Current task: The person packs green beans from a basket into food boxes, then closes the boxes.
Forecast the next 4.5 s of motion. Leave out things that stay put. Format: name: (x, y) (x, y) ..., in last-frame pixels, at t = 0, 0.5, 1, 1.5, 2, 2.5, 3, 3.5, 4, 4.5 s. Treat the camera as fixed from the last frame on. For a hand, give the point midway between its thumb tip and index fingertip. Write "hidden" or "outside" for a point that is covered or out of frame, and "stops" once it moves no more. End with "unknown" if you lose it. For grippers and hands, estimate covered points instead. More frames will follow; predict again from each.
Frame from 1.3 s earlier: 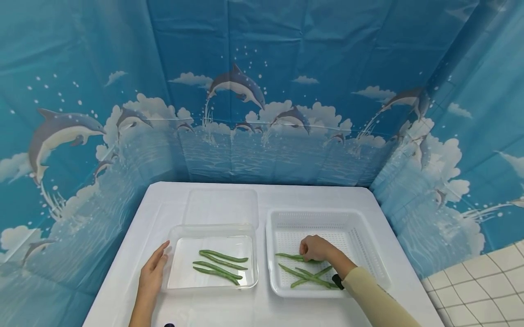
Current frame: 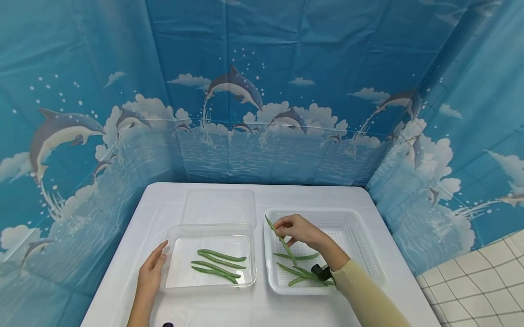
green bean: (282, 241) (255, 237) (230, 236) (218, 249) (227, 264) stops
green bean: (296, 258) (296, 258) (296, 258) (296, 258) (296, 258) (296, 258) (296, 258) (296, 258) (296, 258) (300, 247)
right hand: (282, 231) (256, 226) (231, 227) (217, 242) (223, 261) (221, 257) (240, 229) (275, 227) (299, 244) (302, 254)

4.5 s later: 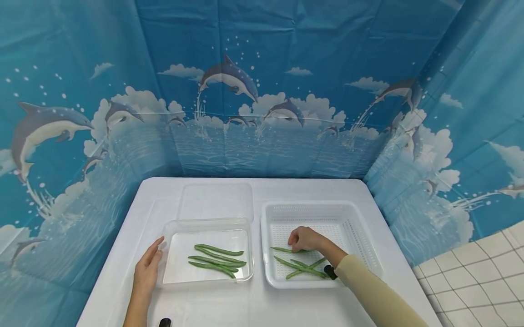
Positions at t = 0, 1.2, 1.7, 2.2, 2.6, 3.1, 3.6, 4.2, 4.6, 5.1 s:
green bean: (294, 251) (285, 240) (249, 223) (218, 232) (208, 247) (210, 256) (209, 261) stops
right hand: (299, 249) (292, 236) (257, 219) (226, 228) (215, 244) (217, 255) (218, 256) (238, 221) (265, 223) (292, 246)

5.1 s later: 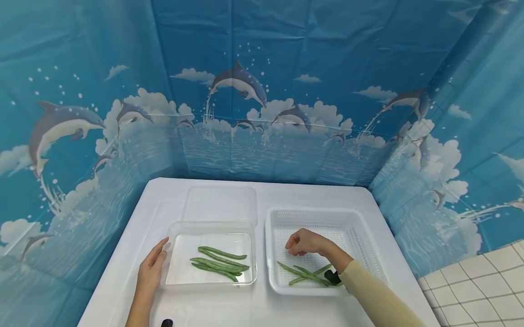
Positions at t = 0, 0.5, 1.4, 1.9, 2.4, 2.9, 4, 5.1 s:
green bean: (313, 274) (313, 274) (312, 281) (312, 274) (309, 256) (293, 238) (227, 256) (224, 271)
right hand: (296, 252) (308, 264) (307, 275) (306, 265) (304, 238) (296, 219) (222, 245) (226, 246)

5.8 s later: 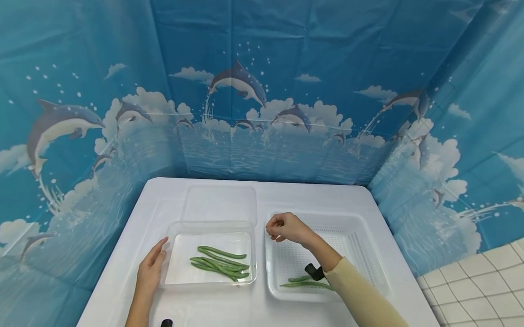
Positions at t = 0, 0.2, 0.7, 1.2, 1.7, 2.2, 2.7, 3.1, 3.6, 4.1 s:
green bean: (305, 278) (305, 278) (305, 278) (310, 280) (311, 286) (308, 279) (286, 262) (258, 250) (229, 245) (218, 258)
right hand: (275, 231) (289, 244) (307, 269) (313, 286) (313, 286) (304, 272) (286, 250) (259, 237) (231, 235) (217, 252)

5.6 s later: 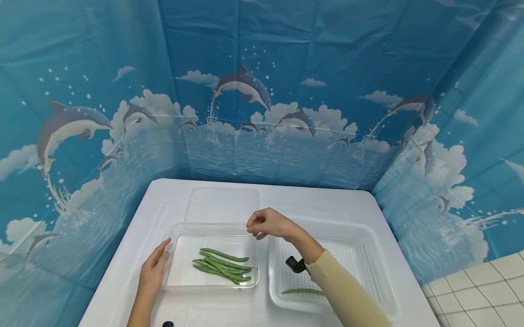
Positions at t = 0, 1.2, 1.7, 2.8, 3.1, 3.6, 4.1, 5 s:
green bean: (307, 291) (311, 291) (308, 289) (286, 237) (258, 226) (222, 236) (214, 259) (225, 262)
right hand: (256, 230) (313, 290) (312, 291) (289, 233) (263, 222) (226, 233) (216, 254) (224, 250)

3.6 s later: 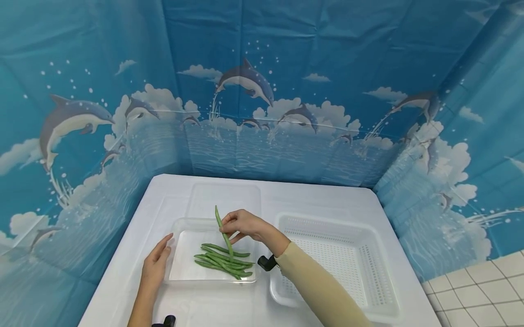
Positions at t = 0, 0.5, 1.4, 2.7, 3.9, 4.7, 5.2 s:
green bean: (224, 233) (216, 255) (227, 258) (226, 256) (226, 256) hidden hidden
translucent plastic lid: (225, 203) (225, 203) (225, 203) (225, 203) (218, 183) (207, 233) (210, 243)
left hand: (178, 239) (178, 241) (178, 240) (191, 197) (183, 178) (177, 232) (186, 241)
right hand: (228, 229) (218, 250) (226, 246) (270, 196) (268, 185) (256, 230) (259, 245)

